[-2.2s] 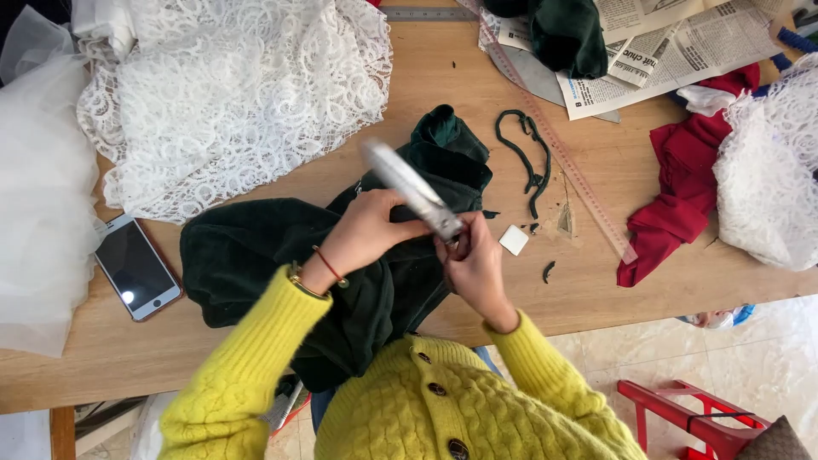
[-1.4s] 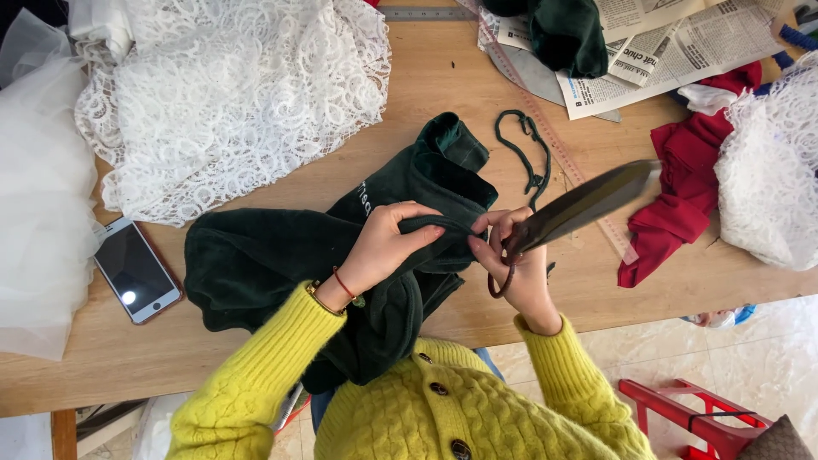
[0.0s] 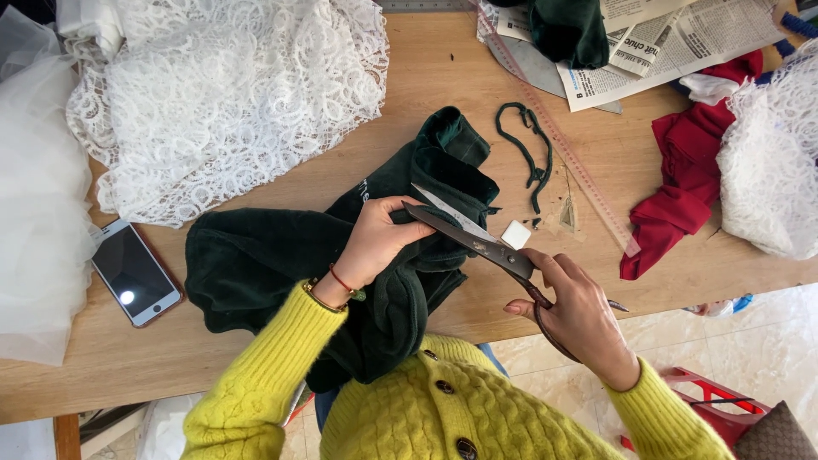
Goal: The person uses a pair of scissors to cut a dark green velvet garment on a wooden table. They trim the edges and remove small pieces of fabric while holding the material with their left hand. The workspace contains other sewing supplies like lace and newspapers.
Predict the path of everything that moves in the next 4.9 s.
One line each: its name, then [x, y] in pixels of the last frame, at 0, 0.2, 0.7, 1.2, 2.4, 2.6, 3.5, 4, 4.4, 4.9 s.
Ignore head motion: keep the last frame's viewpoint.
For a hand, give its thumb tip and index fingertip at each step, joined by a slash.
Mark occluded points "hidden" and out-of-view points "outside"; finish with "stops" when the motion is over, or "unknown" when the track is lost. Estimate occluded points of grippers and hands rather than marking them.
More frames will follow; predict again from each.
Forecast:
large metal tailor scissors: [501, 257] [503, 257] [515, 256] [530, 252] [508, 243] [501, 241] [505, 251] [495, 244] stops
left hand: [438, 225]/[437, 213] [446, 228]/[443, 214] [446, 233]/[442, 218] [379, 253]/[371, 242] [388, 225]/[393, 207] [386, 223]/[390, 204] [387, 226]/[387, 210] [392, 227]/[389, 212] stops
right hand: [503, 307]/[522, 251] [508, 308]/[524, 252] [523, 296]/[538, 260] [539, 287]/[558, 252] [519, 282]/[526, 231] [513, 286]/[515, 234] [523, 287]/[525, 255] [503, 286]/[512, 234] [497, 286]/[503, 233] [507, 282]/[518, 238]

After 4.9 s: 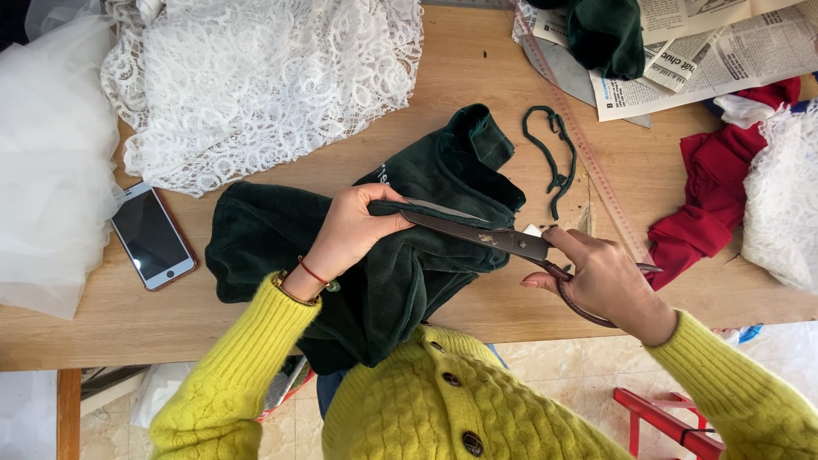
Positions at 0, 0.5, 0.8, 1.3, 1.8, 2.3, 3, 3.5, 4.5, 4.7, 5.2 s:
large metal tailor scissors: [514, 243] [521, 237] [508, 234] [505, 232] [511, 233] [512, 225] [512, 229] [514, 226] [496, 229] [496, 227] [494, 221]
left hand: [417, 218]/[412, 205] [388, 220]/[390, 214] [392, 221]/[392, 213] [392, 219]/[391, 210] [392, 223]/[392, 213] [373, 261]/[363, 269] [364, 252]/[343, 236] [354, 237]/[347, 235] [352, 232]/[346, 231] [352, 232]/[345, 230] [344, 233]/[344, 221]
right hand: [526, 284]/[542, 241] [534, 270]/[553, 231] [517, 274]/[531, 221] [514, 274]/[524, 223] [526, 267]/[541, 227] [528, 259]/[549, 224] [527, 260]/[543, 218] [529, 257]/[543, 215] [514, 265]/[512, 224] [514, 260]/[517, 221] [511, 255]/[513, 208]

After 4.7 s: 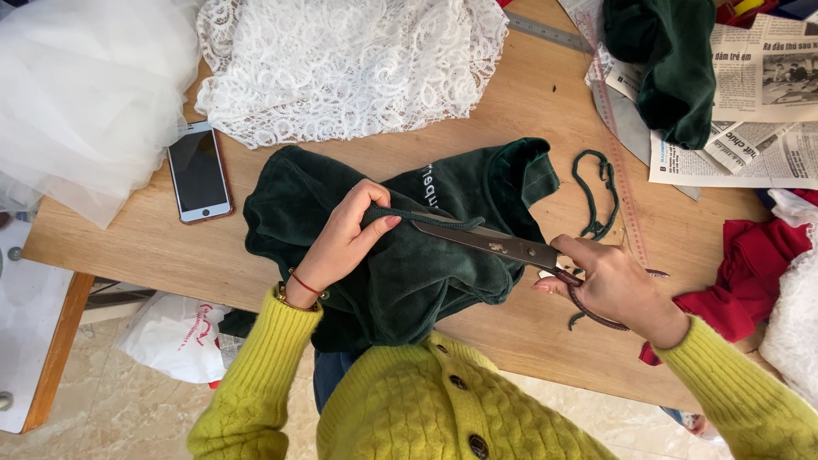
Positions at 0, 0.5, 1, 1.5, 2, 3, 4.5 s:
large metal tailor scissors: [527, 252] [527, 245] [517, 245] [514, 244] [511, 240] [484, 236] [454, 225]
right hand: [536, 287]/[549, 251] [535, 282]/[548, 237] [525, 288]/[535, 241] [521, 280]/[534, 244] [521, 278]/[540, 234] [492, 272]/[506, 234] [460, 273]/[480, 216]

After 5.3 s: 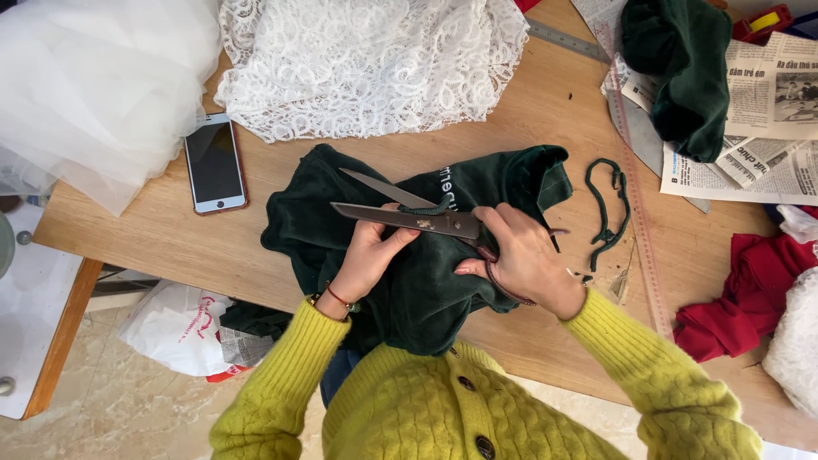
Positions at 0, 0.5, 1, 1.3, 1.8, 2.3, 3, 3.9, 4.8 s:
large metal tailor scissors: [454, 224] [592, 217] [562, 309] [568, 315] [573, 272] [539, 247] [617, 183] [563, 214] [575, 181]
dark green velvet garment with white lettering: [409, 248] [417, 241] [421, 251] [426, 245] [454, 14] [435, 116] [455, 128] [454, 117] [459, 140]
left hand: [420, 226]/[422, 223] [420, 198]/[429, 204] [504, 305]/[532, 267] [558, 194]/[552, 199] [406, 9]/outside [454, 252]/[460, 251] [413, 152]/[411, 150] [459, 161]/[471, 156] [486, 218]/[490, 223]
right hand: [455, 271]/[473, 213] [581, 257]/[561, 244] [550, 324]/[533, 316] [555, 330]/[540, 325] [563, 290]/[550, 284] [523, 260]/[521, 262] [579, 198]/[596, 197] [517, 229]/[544, 231] [540, 209]/[559, 211]

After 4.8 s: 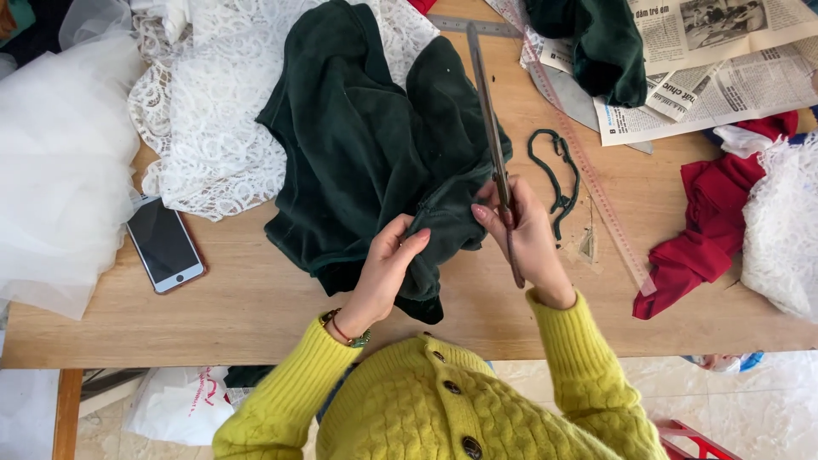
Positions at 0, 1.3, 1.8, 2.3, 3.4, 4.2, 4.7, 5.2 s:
large metal tailor scissors: [500, 172] [524, 218] [522, 234] [533, 278] [545, 333] [542, 339] [542, 332] [543, 332]
dark green velvet garment with white lettering: [377, 166] [388, 159] [384, 160] [391, 162] [397, 165] stops
left hand: [424, 231]/[430, 234] [467, 283]/[455, 267] [459, 241]/[455, 230] [456, 226]/[448, 224] [484, 252]/[481, 258] [450, 231]/[449, 230] [453, 233]/[450, 232] [457, 228]/[454, 228]
right hand: [475, 208]/[494, 205] [479, 243]/[503, 249] [482, 269]/[499, 271] [535, 316]/[515, 290] [551, 373]/[535, 340] [553, 373]/[529, 351] [568, 370]/[528, 349] [556, 351]/[552, 364]

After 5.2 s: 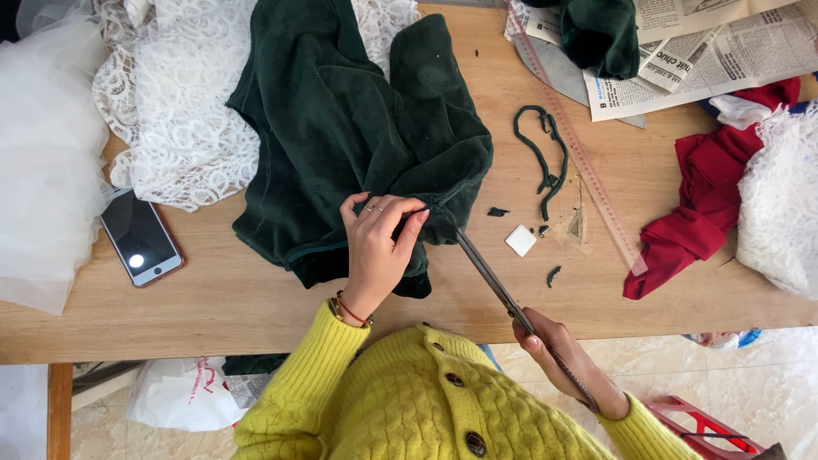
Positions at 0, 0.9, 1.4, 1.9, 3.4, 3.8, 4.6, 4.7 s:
large metal tailor scissors: [519, 316] [531, 300] [527, 297] [469, 218] [490, 171] [502, 172] [470, 218] [471, 217]
dark green velvet garment with white lettering: [360, 148] [358, 150] [357, 149] [357, 153] [328, 165] stops
left hand: [424, 211]/[422, 211] [427, 220]/[425, 219] [425, 220]/[423, 219] [427, 227]/[427, 222] [425, 206]/[410, 203] [407, 215]/[400, 210] [409, 217]/[405, 210] [417, 232]/[408, 224]
right hand: [530, 335]/[529, 348] [569, 339]/[529, 323] [537, 320]/[541, 324] [446, 241]/[478, 231] [440, 211]/[461, 204] [457, 213]/[478, 208] [433, 246]/[454, 243] [439, 242]/[457, 240]

